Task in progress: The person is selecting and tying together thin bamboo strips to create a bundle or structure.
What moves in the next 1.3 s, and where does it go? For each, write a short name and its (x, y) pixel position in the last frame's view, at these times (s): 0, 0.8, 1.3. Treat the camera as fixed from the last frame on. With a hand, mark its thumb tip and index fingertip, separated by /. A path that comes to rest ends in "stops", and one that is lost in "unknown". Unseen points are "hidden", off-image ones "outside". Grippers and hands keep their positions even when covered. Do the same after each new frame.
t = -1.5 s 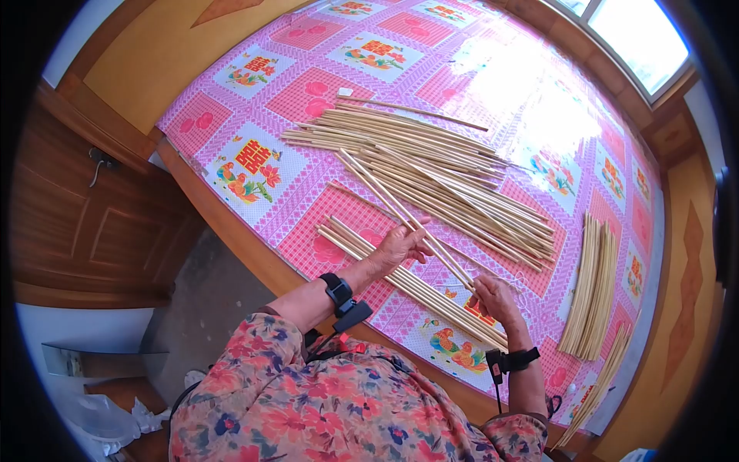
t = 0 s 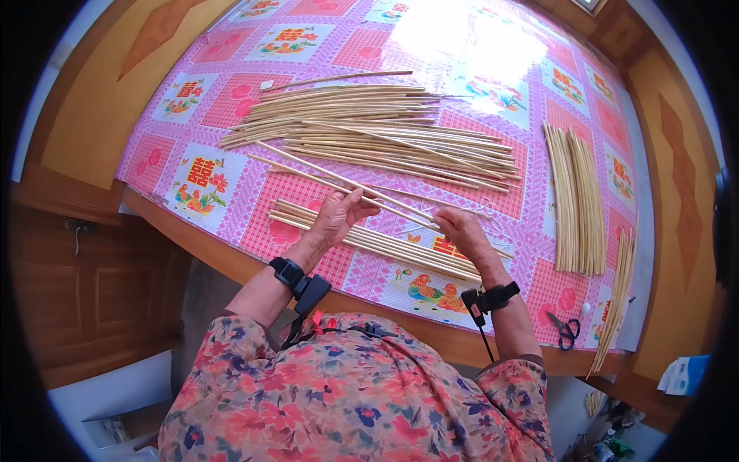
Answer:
thin bamboo strip: (344, 191) (412, 224) (397, 223)
thin bamboo strip: (349, 181) (603, 260) (606, 260)
left hand: (359, 187)/(369, 187) (376, 200)/(385, 200) (360, 202)/(366, 203)
right hand: (437, 221)/(438, 221) (595, 289)/(598, 284) (589, 307)/(593, 302)

